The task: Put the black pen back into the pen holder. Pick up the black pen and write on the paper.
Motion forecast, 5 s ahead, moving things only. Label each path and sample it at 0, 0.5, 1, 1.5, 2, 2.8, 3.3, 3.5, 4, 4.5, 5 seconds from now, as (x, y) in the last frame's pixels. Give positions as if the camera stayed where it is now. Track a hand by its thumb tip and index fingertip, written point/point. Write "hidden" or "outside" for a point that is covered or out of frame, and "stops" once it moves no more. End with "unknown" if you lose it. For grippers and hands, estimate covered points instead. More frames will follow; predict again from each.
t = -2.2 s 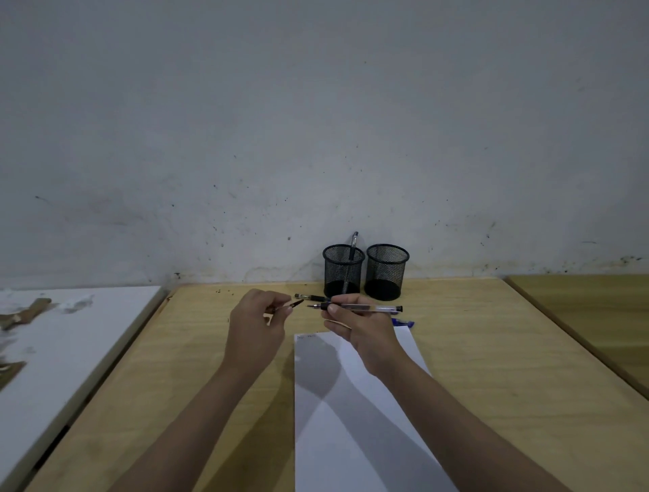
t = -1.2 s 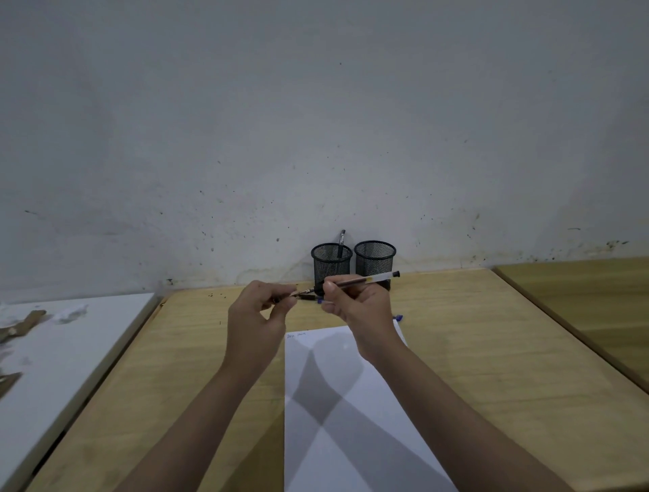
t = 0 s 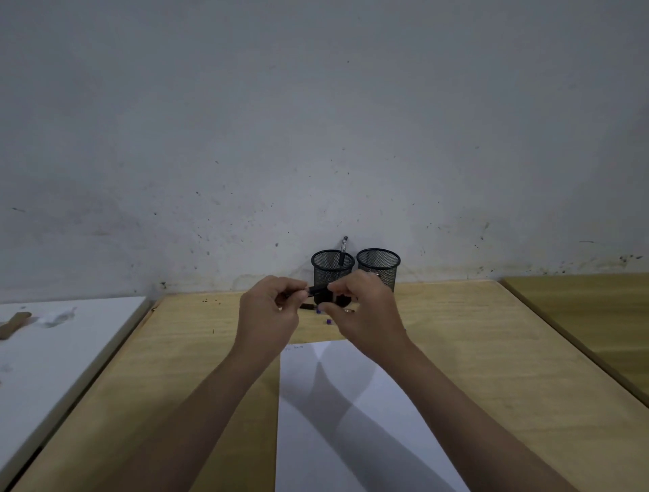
black pen: (340, 290) (358, 239) (352, 253) (341, 269) stops
black pen: (316, 307) (316, 307) (316, 307) (316, 307) (311, 303) (302, 299) (309, 323) (310, 320) (323, 318) (409, 294) (371, 319)
black pen cap: (309, 292) (350, 217) (361, 229) hidden hidden hidden hidden hidden hidden hidden hidden
black pen cap: hidden hidden hidden hidden (292, 303) (281, 305) (278, 335) (273, 331) (285, 340) (242, 355) (254, 350)
left hand: (303, 291)/(310, 285) (324, 261)/(302, 232) (330, 264)/(313, 253) (312, 282)/(292, 263) (270, 346)/(256, 319) (264, 345)/(253, 313) (278, 344)/(280, 328) (275, 335)/(275, 325) (287, 339)/(288, 337) (238, 360)/(240, 355) (247, 354)/(245, 338)
right hand: (319, 303)/(331, 292) (356, 246)/(364, 214) (352, 237)/(356, 219) (360, 258)/(358, 248) (314, 301)/(313, 307) (307, 311)/(293, 307) (304, 326)/(290, 326) (301, 324)/(306, 320) (310, 315)/(306, 325) (389, 287)/(386, 297) (353, 314)/(350, 327)

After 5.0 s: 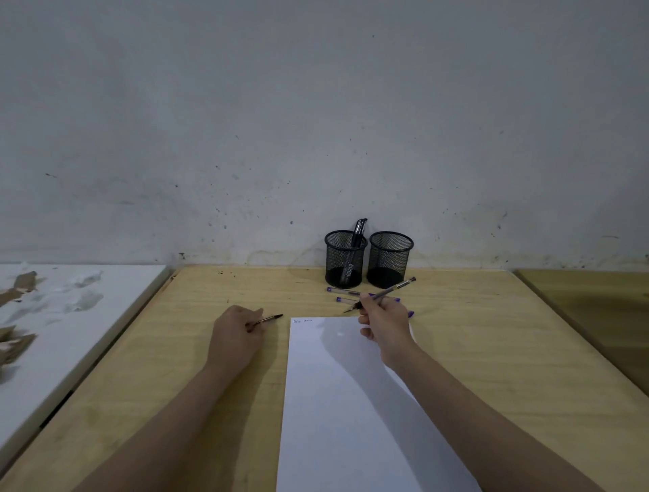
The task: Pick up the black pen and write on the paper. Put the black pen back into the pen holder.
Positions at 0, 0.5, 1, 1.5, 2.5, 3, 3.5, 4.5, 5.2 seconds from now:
black pen: (380, 295) (365, 299) (343, 298) (344, 299) (347, 297) (350, 297) (351, 296) (363, 295) (354, 289)
black pen cap: (266, 320) (268, 319) (268, 319) (268, 319) (268, 319) (268, 319) (268, 319) (272, 315) (303, 296)
left hand: (259, 323)/(258, 309) (301, 359)/(296, 325) (300, 358)/(296, 325) (300, 358)/(296, 325) (299, 357)/(296, 325) (299, 357)/(296, 325) (299, 357)/(296, 326) (274, 334)/(274, 313) (302, 298)/(304, 293)
right hand: (363, 292)/(359, 305) (340, 297)/(344, 305) (310, 301)/(324, 305) (322, 306)/(330, 307) (327, 307)/(335, 307) (328, 305)/(335, 306) (330, 305)/(338, 306) (329, 286)/(343, 295) (341, 285)/(339, 287)

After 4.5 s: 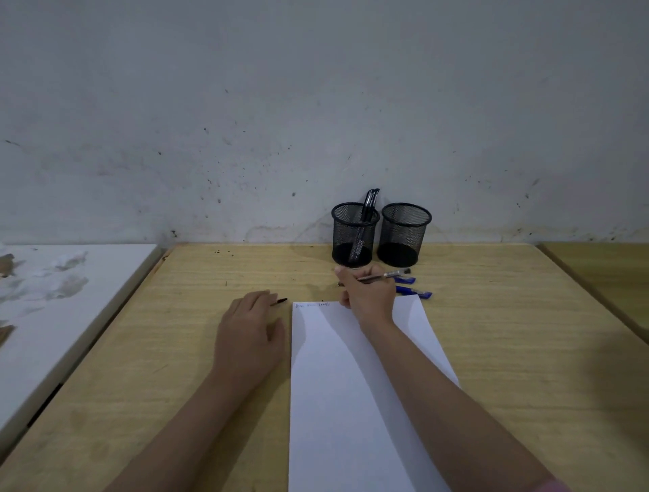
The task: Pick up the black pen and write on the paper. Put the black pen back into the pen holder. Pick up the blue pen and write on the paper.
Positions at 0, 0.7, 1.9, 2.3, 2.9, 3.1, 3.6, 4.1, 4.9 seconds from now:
black pen: (375, 277) (370, 272) (390, 258) (402, 203) (380, 186) (377, 205) (371, 224) stops
blue pen: (398, 290) (398, 290) (398, 290) (398, 290) (398, 290) (398, 290) (398, 290) (380, 286) (349, 256)
black pen cap: (275, 302) (309, 281) (351, 259) (397, 166) (391, 162) (382, 185) hidden hidden hidden
left hand: (278, 323)/(276, 299) (308, 283)/(309, 277) (344, 262)/(350, 257) (339, 220)/(336, 204) (351, 217)/(341, 218) (351, 217)/(339, 214) (329, 254)/(311, 234) (293, 331)/(276, 293) (321, 301)/(307, 276)
right hand: (337, 268)/(353, 278) (352, 267)/(350, 269) (374, 266)/(376, 258) (398, 204)/(404, 168) (384, 184)/(390, 148) (378, 205)/(378, 174) (392, 233)/(385, 232) (389, 283)/(377, 284) (351, 246)/(347, 257)

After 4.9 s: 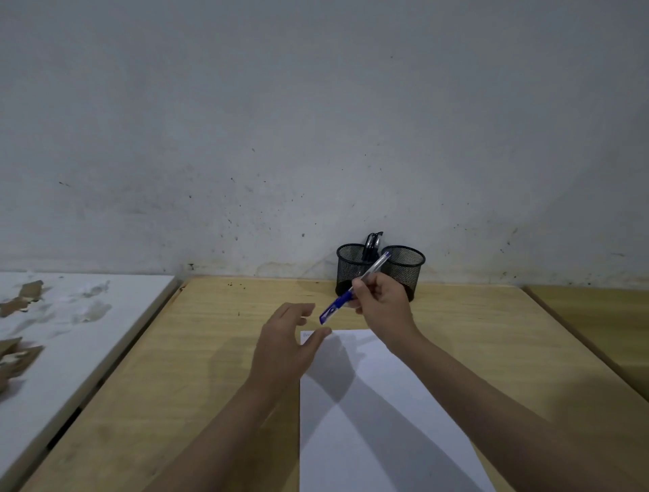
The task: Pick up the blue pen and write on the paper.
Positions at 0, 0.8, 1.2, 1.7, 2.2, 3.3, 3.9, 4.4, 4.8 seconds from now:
blue pen: (355, 288) (391, 293) (387, 288) (422, 286) (395, 309) (371, 311) (373, 310) (375, 310) (382, 305)
blue pen cap: (328, 313) (350, 315) (361, 310) (301, 318) (293, 328) stops
left hand: (329, 328)/(317, 306) (352, 315)/(356, 312) (357, 310)/(357, 313) (299, 320)/(301, 323) (290, 330)/(285, 319) (320, 366)/(310, 341) (321, 364)/(311, 339) (321, 365)/(310, 341) (297, 343)/(292, 323)
right hand: (356, 280)/(353, 290) (366, 293)/(364, 301) (365, 286)/(363, 299) (402, 281)/(400, 297) (368, 309)/(377, 322) (347, 316)/(360, 317) (351, 317)/(361, 316) (354, 318)/(366, 317) (347, 293)/(367, 309)

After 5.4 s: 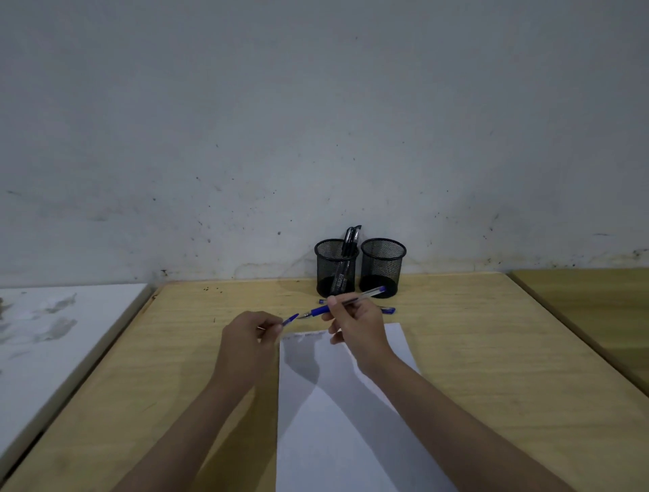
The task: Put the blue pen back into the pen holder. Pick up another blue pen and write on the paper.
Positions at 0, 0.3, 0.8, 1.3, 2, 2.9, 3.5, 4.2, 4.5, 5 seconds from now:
blue pen: (343, 303) (338, 302) (350, 291) (358, 279) (391, 266) (393, 257) (385, 258) stops
blue pen: (357, 306) (357, 306) (357, 306) (357, 306) (357, 306) (357, 306) (357, 306) (358, 306) (353, 290) (339, 290)
blue pen cap: (287, 322) (290, 323) (301, 320) (324, 305) (372, 248) (403, 235) (396, 234) hidden hidden hidden
left hand: (276, 326)/(283, 322) (288, 323)/(296, 316) (301, 318)/(312, 313) (318, 304)/(327, 303) (352, 264)/(345, 247) (376, 264)/(366, 254) (319, 296)/(307, 284) (257, 349)/(249, 334) (259, 350)/(248, 328) (320, 322)/(317, 316)
right hand: (329, 299)/(326, 303) (322, 301)/(321, 305) (332, 290)/(329, 296) (344, 274)/(338, 305) (388, 264)/(391, 261) (397, 242)/(403, 220) (385, 284)/(380, 281) (377, 307)/(365, 297) (364, 299)/(356, 291) (328, 293)/(328, 299)

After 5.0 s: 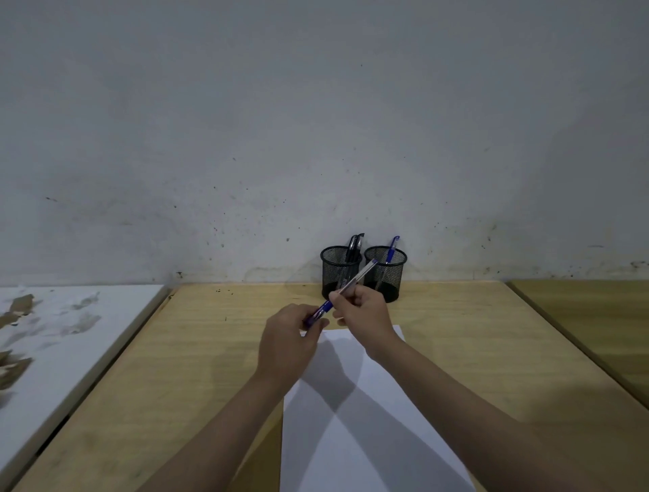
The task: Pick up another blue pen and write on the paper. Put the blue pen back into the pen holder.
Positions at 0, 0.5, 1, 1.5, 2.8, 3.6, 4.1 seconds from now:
blue pen: (342, 291) (391, 288) (384, 301) (370, 313) (365, 314) (373, 313) (366, 301)
blue pen cap: (313, 318) (325, 318) (262, 337) (267, 337) stops
left hand: (324, 320)/(321, 314) (326, 320)/(327, 324) (264, 334)/(265, 335) (310, 372)/(296, 335) (307, 372)/(297, 333) (306, 370)/(299, 335) (264, 347)/(270, 337)
right hand: (331, 293)/(331, 299) (376, 288)/(376, 290) (372, 300)/(369, 312) (347, 311)/(352, 315) (343, 322)/(352, 320) (350, 318)/(359, 319) (343, 302)/(349, 309)

